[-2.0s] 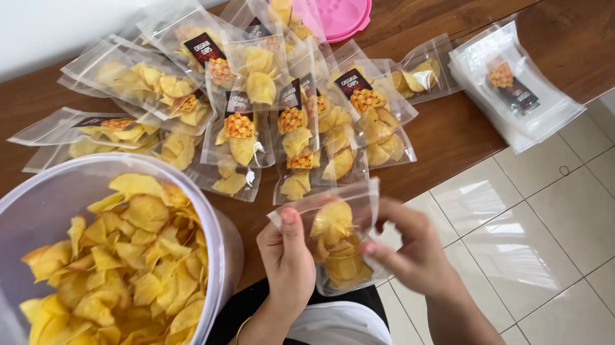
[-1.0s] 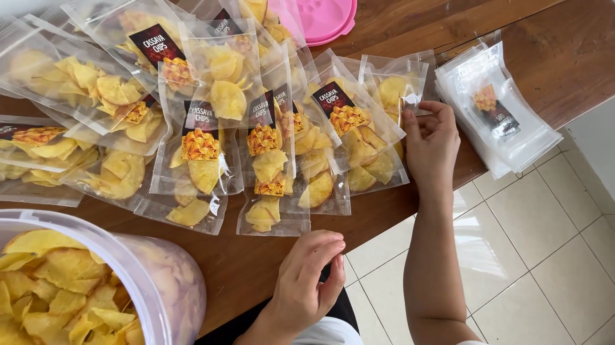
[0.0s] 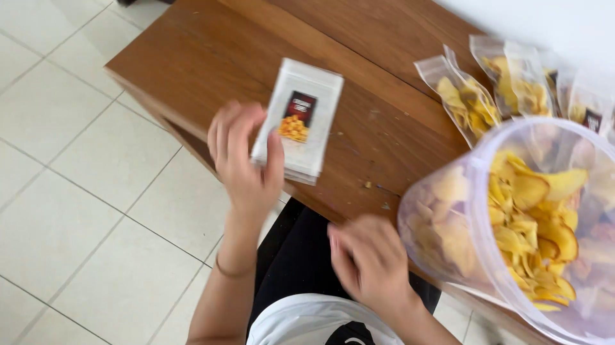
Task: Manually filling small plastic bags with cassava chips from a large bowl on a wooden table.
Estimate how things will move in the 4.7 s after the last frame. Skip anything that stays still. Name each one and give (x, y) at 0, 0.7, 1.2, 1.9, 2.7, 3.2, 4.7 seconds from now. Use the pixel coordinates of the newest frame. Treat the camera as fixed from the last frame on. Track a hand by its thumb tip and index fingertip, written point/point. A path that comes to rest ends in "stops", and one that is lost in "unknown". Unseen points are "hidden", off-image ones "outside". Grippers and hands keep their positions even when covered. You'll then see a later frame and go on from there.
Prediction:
clear zip bag with cassava chips label: (299, 120) (299, 120) (316, 106) (335, 183) (354, 251) outside (448, 307)
empty clear zip bag with label: hidden hidden (288, 120) (304, 190) (299, 122) stops
left hand: (274, 135)/(269, 121) (283, 139)/(262, 107) (284, 138)/(260, 106) (295, 177)/(293, 166) (277, 102)/(221, 55) outside outside
right hand: (338, 242)/(336, 237) (312, 141)/(332, 123) (334, 137)/(348, 113) (347, 195)/(349, 190) (382, 264)/(370, 250) outside outside

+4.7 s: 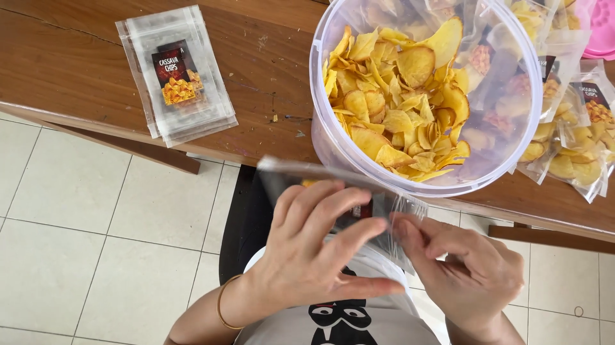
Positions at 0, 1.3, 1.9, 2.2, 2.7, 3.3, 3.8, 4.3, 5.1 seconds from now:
clear zip bag with cassava chips label: (344, 203) (340, 217) (348, 213) (346, 214) (347, 212) (333, 242) (343, 245) (349, 253) (356, 224)
pinch of yellow cassava chips: hidden hidden hidden (385, 133) (425, 95) (392, 253) (361, 300) (348, 260) (347, 238)
left hand: (403, 282)/(373, 226) (377, 243)/(359, 182) (382, 234)/(364, 180) (380, 234)/(363, 180) (382, 230)/(361, 180) (393, 267)/(348, 196) (398, 287)/(364, 206) (405, 269)/(362, 208) (399, 246)/(363, 186)
right hand: (395, 231)/(418, 257) (359, 124)/(350, 72) (406, 165)/(384, 136) (425, 140)/(395, 117) (475, 94)/(451, 67) (430, 206)/(405, 202) (383, 288)/(393, 268) (379, 266)/(375, 224) (444, 121)/(437, 70)

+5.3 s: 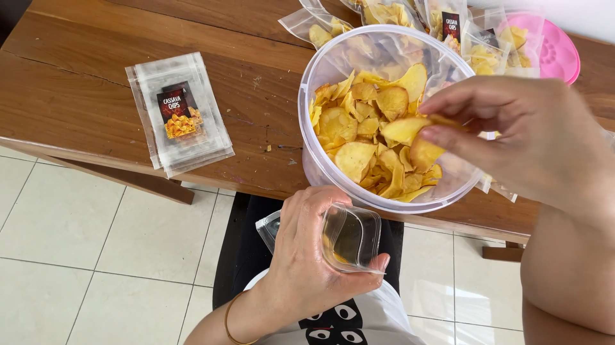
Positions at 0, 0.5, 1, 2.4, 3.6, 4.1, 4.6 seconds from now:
pinch of yellow cassava chips: (419, 137) (392, 247) (349, 243) (341, 233) hidden hidden hidden
long yellow cassava chip: hidden hidden (350, 160) (403, 241) (336, 245) stops
left hand: (383, 256)/(347, 205) (385, 249)/(347, 208) (391, 251)/(336, 199) (387, 246)/(342, 200) (373, 268)/(331, 210) (383, 271)/(359, 248) (375, 249)/(322, 196)
right hand: (422, 139)/(420, 115) (388, 241)/(380, 221) (374, 255)/(365, 208) (406, 237)/(402, 235) (373, 279)/(358, 246) (344, 289)/(341, 249) (433, 94)/(428, 84)

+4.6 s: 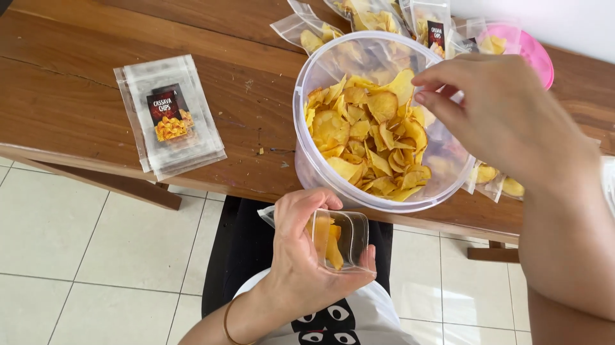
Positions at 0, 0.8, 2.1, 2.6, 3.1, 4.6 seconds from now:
clear zip bag with cassava chips label: (332, 240) (328, 213) (322, 226) (330, 231) (315, 225) (340, 222)
long yellow cassava chip: (333, 245) (328, 221) hidden hidden hidden hidden
pinch of yellow cassava chips: hidden (408, 131) (348, 221) (337, 230) (306, 223) hidden
left hand: (370, 247)/(320, 195) (359, 223)/(299, 161) (367, 217)/(305, 196) (374, 226)/(310, 207) (358, 218)/(281, 204) (374, 226)/(335, 177)
right hand: (422, 98)/(417, 89) (410, 153)/(401, 129) (347, 238)/(348, 172) (363, 223)/(364, 227) (424, 186)/(406, 166) (410, 130)/(396, 118)

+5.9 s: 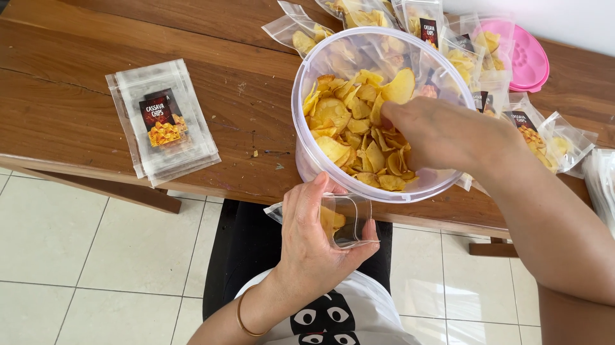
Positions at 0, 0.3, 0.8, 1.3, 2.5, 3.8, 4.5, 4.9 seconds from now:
clear zip bag with cassava chips label: (336, 220) (336, 219) (336, 222) (325, 222) (329, 187) (356, 244) (351, 245) (350, 237)
small handful of yellow cassava chips: hidden (409, 128) (397, 139) (399, 153) (414, 100) hidden hidden hidden
left hand: (370, 223)/(324, 175) (368, 222)/(324, 175) (369, 222)/(324, 177) (368, 222)/(302, 180) (387, 199)/(310, 105) (396, 246)/(363, 140) (365, 215)/(372, 194) (357, 209)/(368, 195)
right hand: (420, 155)/(401, 139) (408, 142)/(397, 128) (393, 148)/(389, 132) (406, 160)/(411, 127) (412, 113)/(422, 90) (403, 224)/(379, 211) (405, 231)/(394, 226) (395, 251)/(378, 221)

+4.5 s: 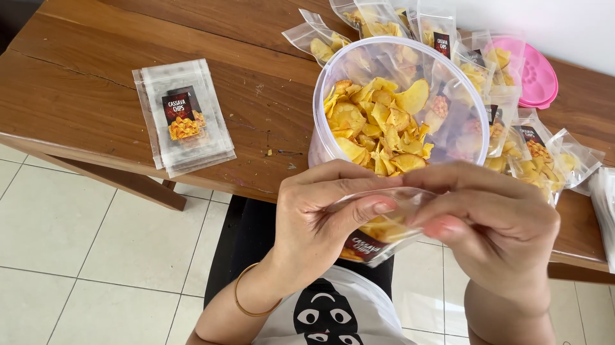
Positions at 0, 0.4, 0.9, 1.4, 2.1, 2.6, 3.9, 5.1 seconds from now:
clear zip bag with cassava chips label: (377, 230) (376, 223) (391, 248) (402, 252) (549, 256) (586, 156) (507, 95) hidden
empty clear zip bag with label: (181, 116) (181, 116) (181, 116) (181, 116) (181, 116) (181, 116) (181, 116) (187, 95)
left hand: (389, 205)/(396, 186) (382, 199)/(393, 186) (410, 227)/(405, 204) (387, 220)/(400, 208) (529, 221)/(537, 221) (513, 186)/(501, 161) (238, 179)/(222, 188) (152, 107)/(128, 90)
right hand: (426, 223)/(413, 220) (415, 240)/(398, 214) (421, 220)/(453, 220) (476, 228)/(463, 233) (576, 290)/(529, 267) (583, 198)/(580, 205) (346, 263)/(343, 246) (206, 120)/(213, 97)

